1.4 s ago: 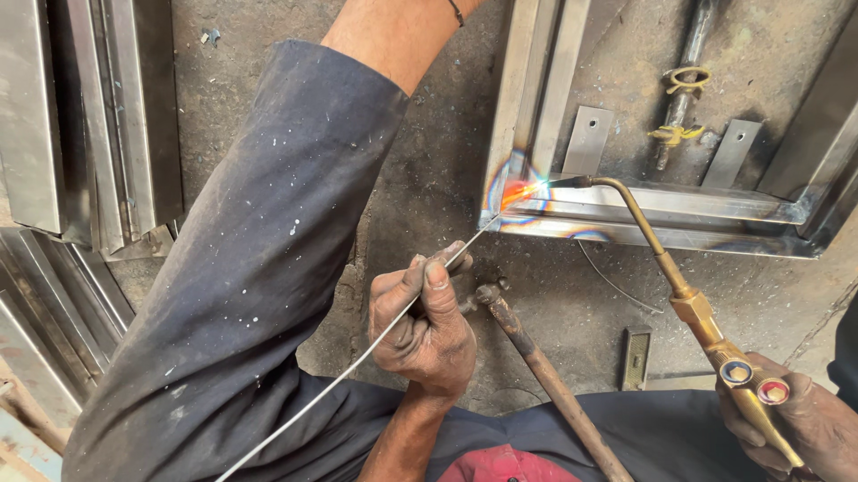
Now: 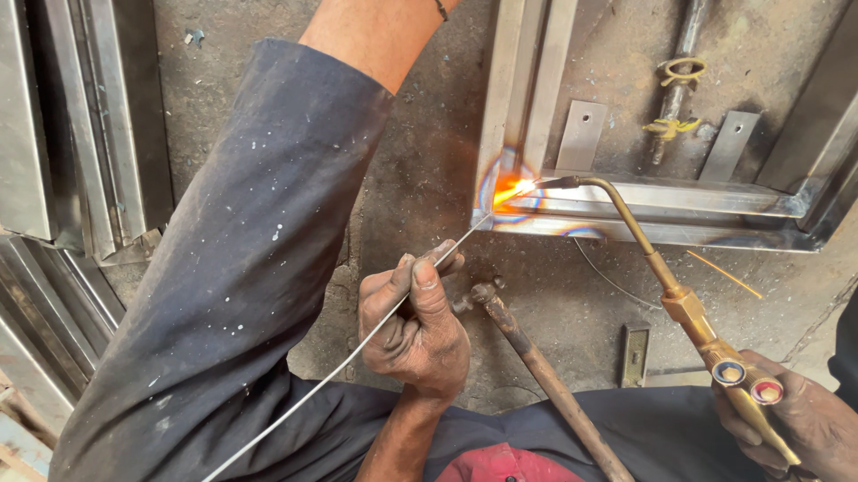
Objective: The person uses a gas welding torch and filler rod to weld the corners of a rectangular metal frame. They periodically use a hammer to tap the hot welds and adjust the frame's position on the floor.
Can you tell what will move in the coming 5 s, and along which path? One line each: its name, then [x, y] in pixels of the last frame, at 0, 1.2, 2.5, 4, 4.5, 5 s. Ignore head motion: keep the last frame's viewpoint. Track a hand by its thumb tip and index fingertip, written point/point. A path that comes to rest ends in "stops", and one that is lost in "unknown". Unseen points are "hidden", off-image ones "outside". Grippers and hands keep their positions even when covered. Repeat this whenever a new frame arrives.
brass gas welding torch: [682, 305] [682, 309] [668, 306] [626, 305] [621, 304] [616, 307]
thin metal filler rod: [359, 348] [363, 344] [370, 336] [368, 317] [365, 315] [371, 310]
left hand: [428, 271]/[414, 262] [428, 274]/[413, 264] [431, 272]/[415, 260] [412, 266]/[402, 264] stops
right hand: [770, 365]/[729, 390] [761, 372]/[723, 394] [773, 367]/[716, 389] [722, 368]/[679, 389] [712, 364]/[679, 392] [708, 364]/[674, 392]

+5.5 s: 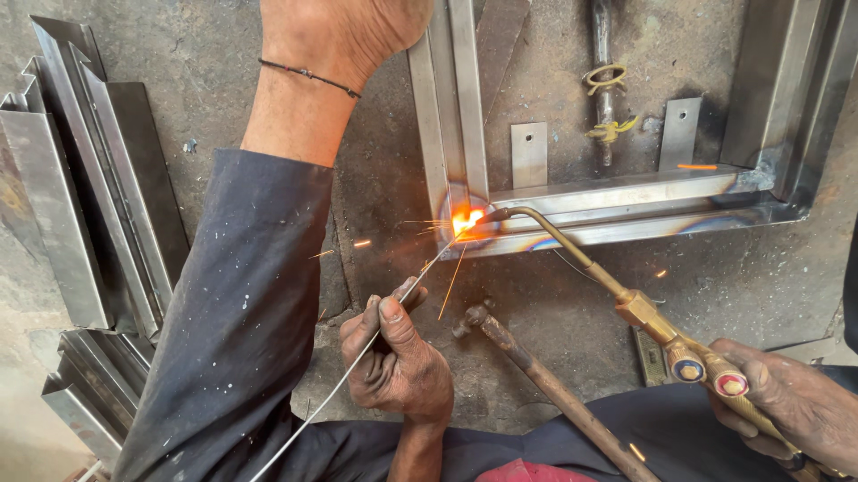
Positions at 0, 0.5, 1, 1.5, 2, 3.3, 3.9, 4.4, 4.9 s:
brass gas welding torch: [637, 309] [631, 308] [631, 309] [632, 312] [632, 312] [698, 307] [359, 463] outside outside
thin metal filler rod: [362, 353] [362, 354] [359, 355] [358, 357] [355, 363] [792, 295] outside outside outside
wooden-handled hammer: [555, 390] [555, 390] [555, 390] [555, 390] [555, 390] [555, 390] [520, 362] [607, 266] [524, 244]
left hand: [392, 307]/[382, 299] [391, 309]/[382, 301] [387, 309]/[379, 300] [359, 347]/[349, 346] [366, 339]/[356, 339] [725, 373]/[700, 323] outside/[389, 391] outside outside
right hand: [744, 357]/[724, 393] [740, 357]/[715, 388] [738, 355]/[713, 387] [742, 366]/[715, 392] [742, 363]/[710, 390] [753, 400]/[680, 369] [501, 374]/[519, 325] [548, 332]/[574, 327] [501, 308]/[524, 309]

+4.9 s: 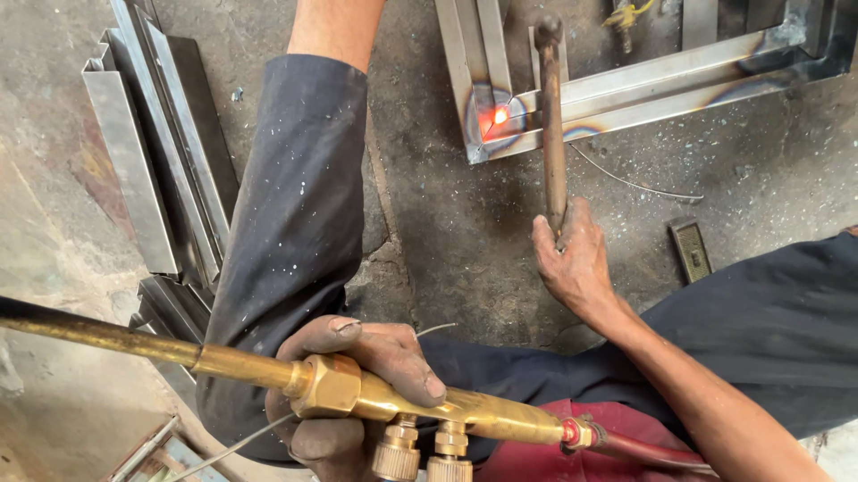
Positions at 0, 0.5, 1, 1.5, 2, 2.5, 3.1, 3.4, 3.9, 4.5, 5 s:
brass gas welding torch: [328, 384] [346, 378] [365, 351] [720, 207] [843, 143] [784, 182] [747, 174] [738, 177] stops
thin metal filler rod: [275, 424] [283, 420] [295, 402] [825, 130] [387, 297] [424, 253] [414, 239] [412, 235] stops
wooden-handled hammer: [554, 141] [568, 142] [695, 114] [573, 255] stops
left hand: [349, 401]/[343, 324] [354, 416]/[360, 313] [370, 376]/[386, 296] [746, 246]/[721, 209] [441, 241]/[456, 198] [451, 215]/[439, 197] [441, 196]/[432, 183] [439, 194]/[431, 181] stops
right hand: [537, 219]/[560, 219] [553, 221]/[575, 223] [608, 258]/[627, 247] [796, 251]/[706, 240] outside outside outside/[855, 269] outside/[851, 270] outside/[845, 268] [846, 209]/[840, 269] outside/[834, 265]

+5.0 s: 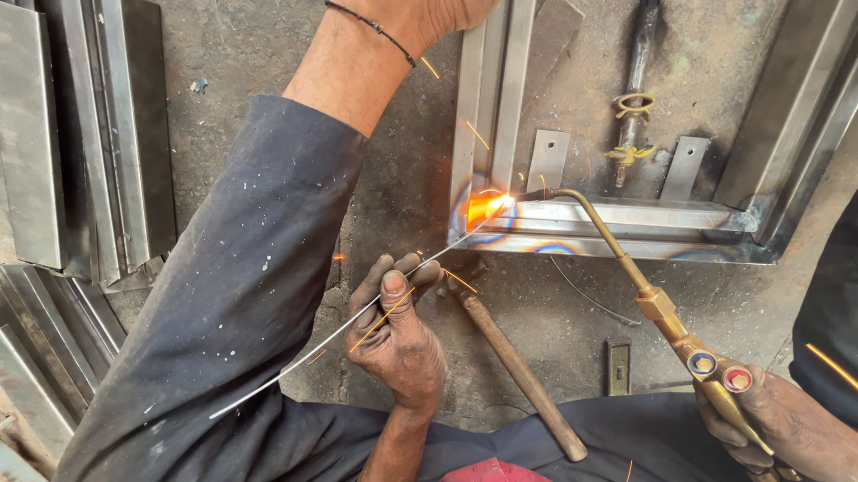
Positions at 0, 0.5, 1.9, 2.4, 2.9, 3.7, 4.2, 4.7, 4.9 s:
brass gas welding torch: [654, 304] [653, 306] [649, 309] [647, 311] [644, 309] [640, 311] [625, 313] [622, 312] [616, 315]
thin metal filler rod: [357, 316] [358, 315] [356, 320] [355, 320] [356, 330] [369, 348] [360, 340] [348, 349] [345, 346]
left hand: [396, 278]/[390, 258] [398, 278]/[392, 258] [396, 279]/[390, 260] [394, 278]/[388, 260] [399, 286]/[389, 265] [414, 294]/[406, 272] [398, 294]/[386, 273] [393, 295]/[380, 274] [388, 295]/[374, 273]
right hand: [742, 369]/[712, 401] [741, 369]/[713, 403] [737, 374]/[705, 403] [736, 378]/[704, 402] [728, 375]/[698, 397] [723, 376]/[692, 398] [707, 375]/[684, 402] [712, 375]/[674, 398] [704, 372]/[665, 394]

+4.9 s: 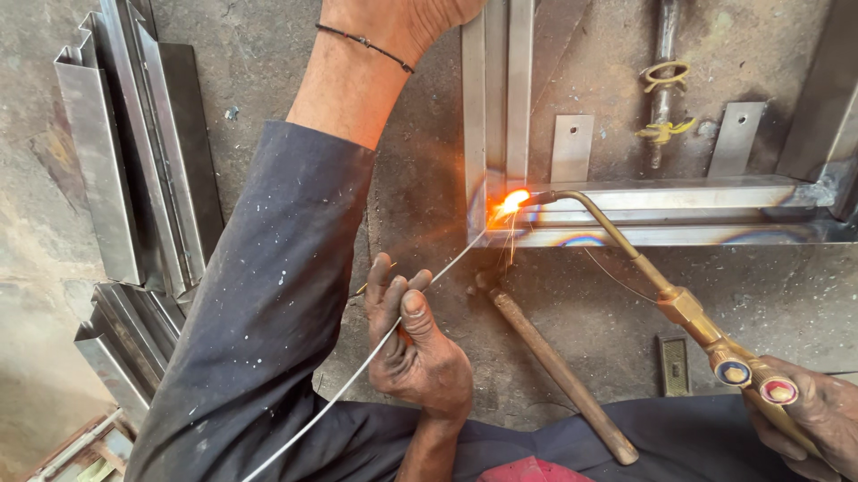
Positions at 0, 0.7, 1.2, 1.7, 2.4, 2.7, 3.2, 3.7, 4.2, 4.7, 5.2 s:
brass gas welding torch: [680, 305] [676, 309] [672, 313] [671, 315] [670, 315] [667, 314] [672, 323] [720, 289] [686, 303] [675, 320] [666, 319]
thin metal filler rod: [375, 349] [372, 352] [370, 350] [368, 350] [366, 352] [367, 351] [362, 350] [376, 363] [383, 392] [377, 372] [377, 367]
left hand: [415, 297]/[400, 277] [413, 299]/[402, 279] [411, 297]/[400, 278] [406, 301]/[395, 283] [405, 304]/[393, 284] [404, 303]/[392, 285] [394, 303]/[382, 288] [395, 343]/[382, 323] [417, 346]/[402, 341] [407, 337]/[395, 330] [407, 332]/[395, 325]
right hand: [793, 368]/[745, 392] [792, 377]/[752, 403] [790, 381]/[746, 400] [785, 384]/[748, 406] [790, 387]/[746, 403] [784, 385]/[746, 406] [790, 400]/[750, 412] [770, 385]/[741, 407] [783, 373]/[750, 406] [787, 386]/[745, 416] [771, 386]/[738, 416]

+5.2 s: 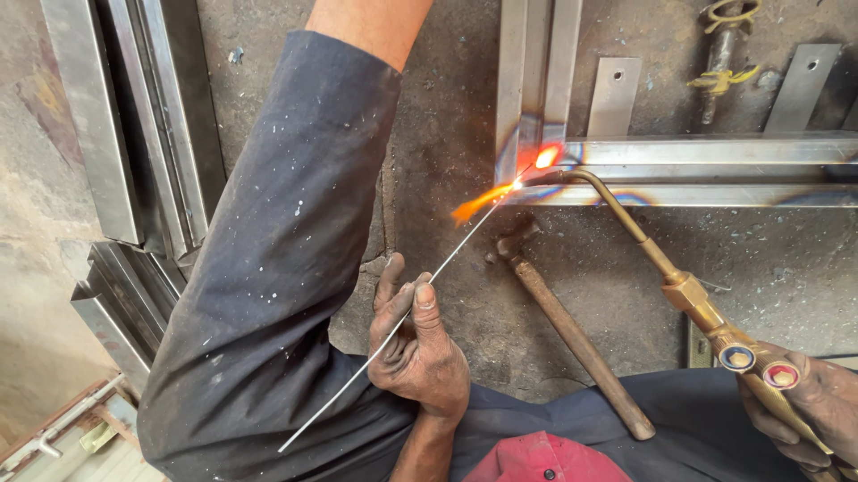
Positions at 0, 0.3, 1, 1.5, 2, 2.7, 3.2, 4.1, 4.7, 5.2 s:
brass gas welding torch: [684, 292] [681, 292] [679, 292] [675, 290] [671, 292] [666, 291] [658, 292] [657, 290] [650, 292] [644, 293]
right hand: [791, 360]/[752, 389] [791, 362]/[748, 387] [784, 356]/[739, 384] [778, 353]/[741, 385] [774, 357]/[733, 381] [760, 348]/[714, 369] [758, 353]/[722, 380] [755, 350]/[720, 379] [745, 348]/[711, 376] [750, 349]/[707, 372]

